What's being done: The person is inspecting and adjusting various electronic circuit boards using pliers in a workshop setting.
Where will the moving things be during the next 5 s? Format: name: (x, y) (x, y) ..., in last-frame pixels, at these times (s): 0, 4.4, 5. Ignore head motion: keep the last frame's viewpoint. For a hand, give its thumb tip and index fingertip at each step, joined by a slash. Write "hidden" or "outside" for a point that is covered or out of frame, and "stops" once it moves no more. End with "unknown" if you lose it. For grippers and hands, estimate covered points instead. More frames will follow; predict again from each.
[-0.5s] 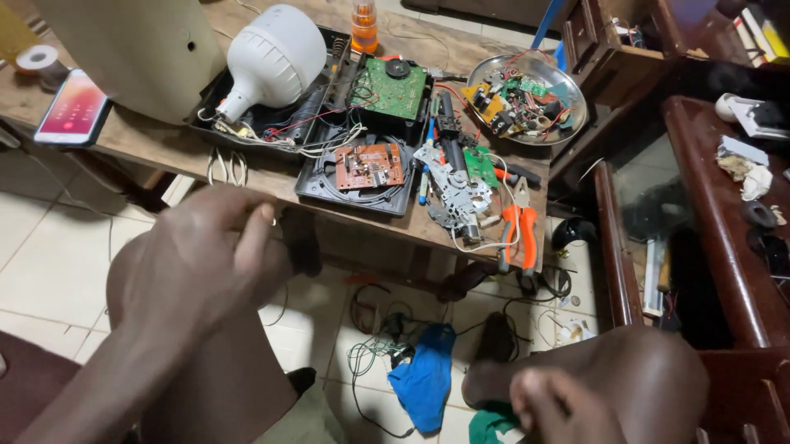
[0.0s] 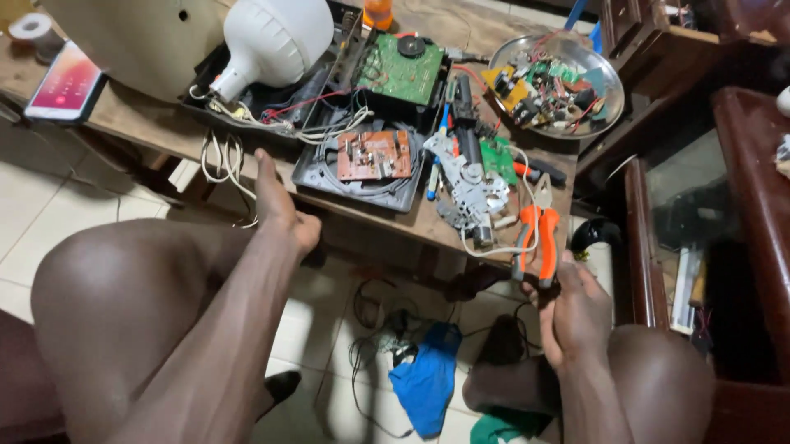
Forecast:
curved perforated metal plate: (476, 200) (484, 166) (449, 99)
left hand: (257, 146)/(275, 163) (226, 96)/(218, 101) (452, 124)/(437, 120)
right hand: (563, 253)/(545, 252) (521, 156)/(521, 153) (573, 153)/(575, 163)

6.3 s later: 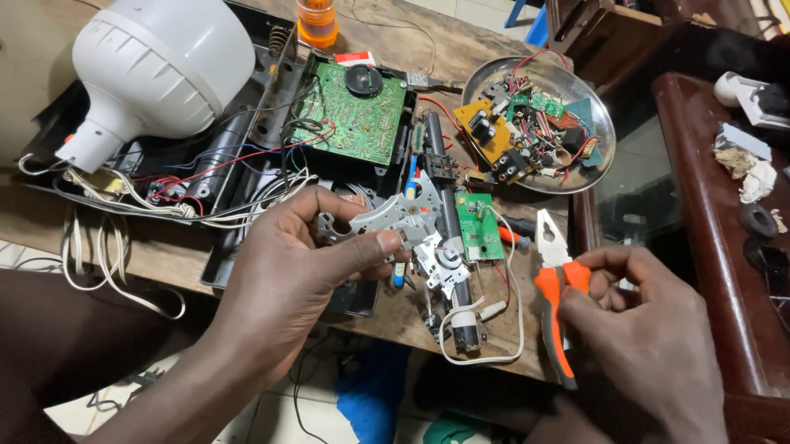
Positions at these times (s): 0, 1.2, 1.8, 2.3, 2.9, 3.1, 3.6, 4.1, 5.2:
curved perforated metal plate: (389, 222) (318, 154) (308, 181) (318, 223) (290, 228) (275, 212) (273, 204) (290, 238) (252, 229)
orange-handled pliers: (562, 279) (460, 266) (448, 276) (447, 280) (427, 300) (418, 291) (415, 291) (408, 308) (366, 319)
left hand: (392, 237)/(359, 225) (329, 169)/(272, 138) (331, 194)/(290, 142) (369, 228)/(342, 185) (347, 248)/(316, 188) (344, 219)/(291, 162) (354, 211)/(296, 162) (254, 127)/(296, 183) (229, 109)/(242, 143)
right hand: (573, 303)/(572, 278) (466, 281)/(447, 258) (425, 292)/(463, 252) (442, 288)/(452, 253) (422, 315)/(419, 260) (405, 307)/(413, 249) (397, 302)/(406, 259) (375, 303)/(399, 262) (328, 323)/(340, 286)

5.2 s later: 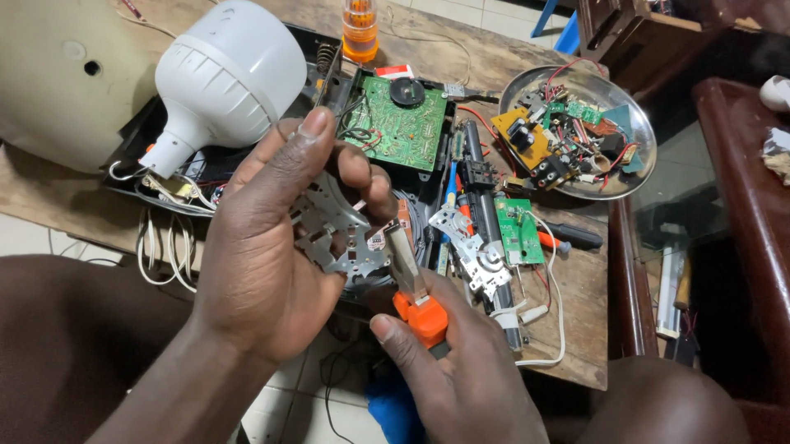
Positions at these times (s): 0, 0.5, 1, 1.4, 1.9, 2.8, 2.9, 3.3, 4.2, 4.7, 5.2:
left hand: (320, 119)/(326, 149) (321, 121)/(329, 154) (319, 125)/(319, 151) (301, 113)/(322, 158) (305, 115)/(323, 157) (306, 119)/(318, 157) (308, 118)/(319, 156) (307, 120)/(319, 158) (306, 119)/(321, 160) (305, 116)/(320, 155) (300, 116)/(313, 154)
right hand: (384, 318)/(391, 285) (380, 320)/(385, 276) (383, 318)/(400, 264) (381, 317)/(396, 268) (382, 317)/(397, 263) (382, 316)/(396, 260) (383, 317)/(396, 260) (382, 314)/(398, 260) (381, 311)/(402, 250) (383, 311)/(404, 251) (395, 301)/(416, 246)

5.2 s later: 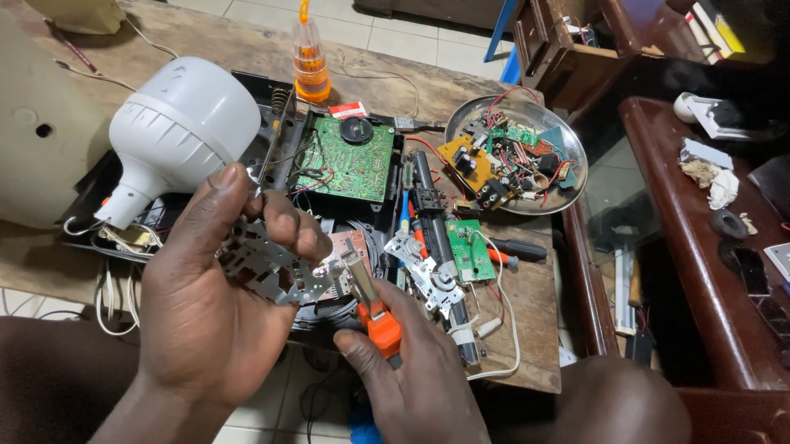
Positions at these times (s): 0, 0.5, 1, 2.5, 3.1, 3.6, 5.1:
curved perforated metal plate: (264, 263) (267, 262) (265, 263) (265, 263) (266, 264) (267, 262) (233, 297)
orange-handled pliers: (380, 327) (374, 331) (374, 331) (373, 332) (373, 333) (372, 333) (323, 398)
left hand: (235, 174)/(249, 206) (235, 175)/(251, 207) (237, 174)/(251, 206) (238, 175)/(253, 210) (238, 176)/(252, 210) (241, 174)/(252, 207) (168, 161)/(230, 250)
right hand: (346, 329)/(368, 273) (341, 338)/(358, 281) (342, 338)/(362, 281) (341, 340)/(358, 284) (341, 338)/(353, 288) (339, 340)/(355, 294) (274, 436)/(273, 411)

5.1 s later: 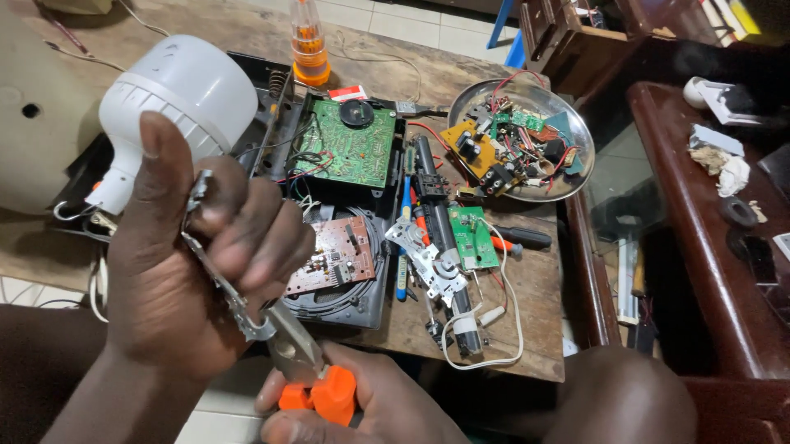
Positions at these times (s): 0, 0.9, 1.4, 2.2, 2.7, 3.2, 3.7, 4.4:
curved perforated metal plate: (222, 281) (236, 226) (228, 207) (254, 230) (255, 226) (253, 239) (267, 255) (266, 229)
orange-handled pliers: (321, 388) (335, 346) (337, 358) (361, 338) (361, 337) (362, 346) (371, 322) (366, 308)
left hand: (147, 132)/(219, 231) (268, 165)/(259, 209) (275, 168)/(260, 206) (230, 158)/(284, 169) (185, 142)/(299, 163) (212, 177)/(296, 183) (229, 195)/(292, 203) (239, 183)/(285, 176)
right hand: (269, 427)/(269, 401) (321, 351)/(332, 310) (311, 364)/(324, 331) (328, 348)/(331, 309) (335, 353)/(310, 325) (325, 356)/(340, 335) (335, 346)/(334, 346) (346, 333)/(350, 328)

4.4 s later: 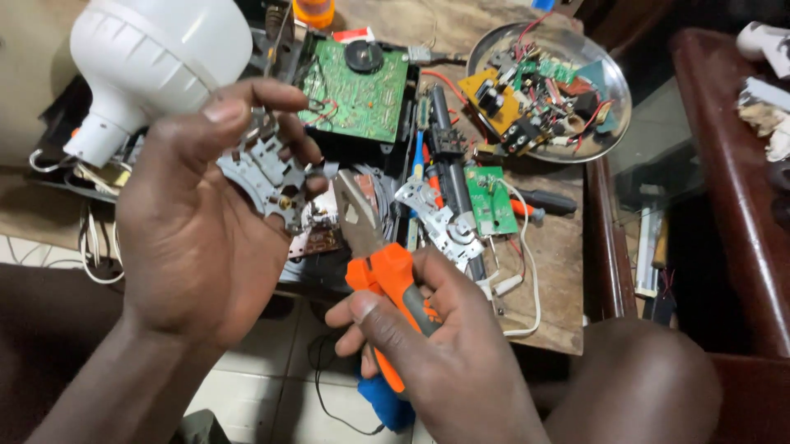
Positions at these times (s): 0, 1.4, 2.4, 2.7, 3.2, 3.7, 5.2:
curved perforated metal plate: (265, 173) (268, 172) (263, 177) (279, 198) (303, 214) (310, 200) (303, 185)
orange-handled pliers: (380, 270) (330, 311) (317, 311) (319, 316) (323, 317) (335, 316) (336, 307)
left hand: (229, 112)/(287, 109) (203, 170)/(323, 129) (207, 177)/(313, 181) (247, 207)/(338, 208) (290, 225)/(363, 229) (293, 211)/(369, 214) (285, 192)/(359, 199)
right hand: (359, 296)/(361, 292) (352, 309)/(383, 366) (342, 293)/(349, 362) (328, 313)/(283, 355) (321, 314)/(290, 372) (307, 320)/(301, 348) (305, 326)/(304, 339)

